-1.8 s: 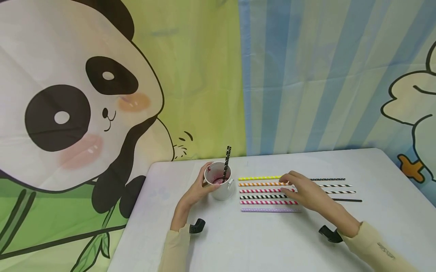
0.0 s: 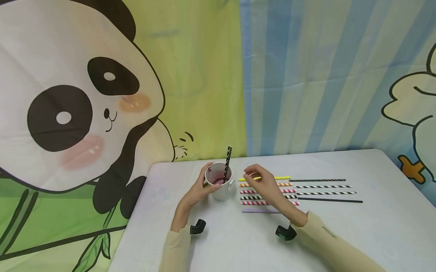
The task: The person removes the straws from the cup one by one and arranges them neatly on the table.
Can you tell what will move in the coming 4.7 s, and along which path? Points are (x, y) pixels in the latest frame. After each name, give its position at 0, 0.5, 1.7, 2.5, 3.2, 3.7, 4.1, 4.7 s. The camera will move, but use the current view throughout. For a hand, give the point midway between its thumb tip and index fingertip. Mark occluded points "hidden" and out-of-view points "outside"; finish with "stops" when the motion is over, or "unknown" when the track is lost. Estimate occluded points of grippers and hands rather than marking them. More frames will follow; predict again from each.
black straw with fine white pattern: (228, 165) (228, 165) (228, 165) (229, 162) (235, 157) (247, 155) (251, 166) (260, 187)
right hand: (243, 174) (235, 167) (227, 165) (229, 159) (236, 153) (247, 154) (249, 170) (253, 187)

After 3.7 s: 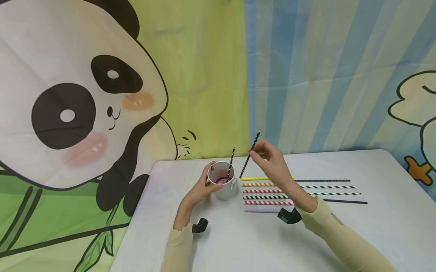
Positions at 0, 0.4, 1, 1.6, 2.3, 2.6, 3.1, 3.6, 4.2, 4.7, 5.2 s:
black straw with fine white pattern: (250, 155) (253, 166) (262, 186) (269, 189) (284, 195) (291, 198) (308, 197) (323, 199) (335, 202) stops
right hand: (249, 153) (251, 169) (256, 186) (260, 190) (275, 196) (282, 198) (299, 199) (312, 199) (324, 203) stops

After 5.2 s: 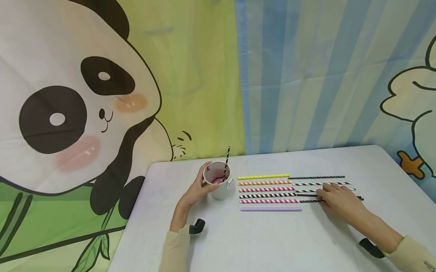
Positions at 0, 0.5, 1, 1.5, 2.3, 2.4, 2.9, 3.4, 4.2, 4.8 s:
right hand: (320, 201) (318, 200) (306, 196) (294, 189) (266, 180) (261, 179) (240, 172) (228, 164) (225, 165) (223, 162)

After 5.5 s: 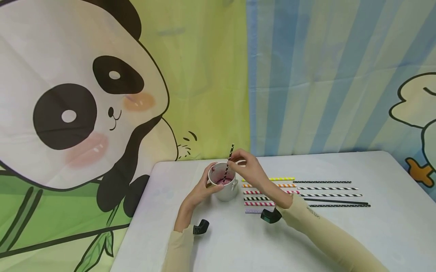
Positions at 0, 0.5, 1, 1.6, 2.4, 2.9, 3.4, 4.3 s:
black straw with bold white spots: (228, 164) (234, 160) (241, 158) (251, 164) (268, 186) (278, 192) (290, 201) (329, 214)
right hand: (227, 162) (233, 159) (240, 157) (250, 164) (262, 188) (269, 193) (280, 203) (319, 216)

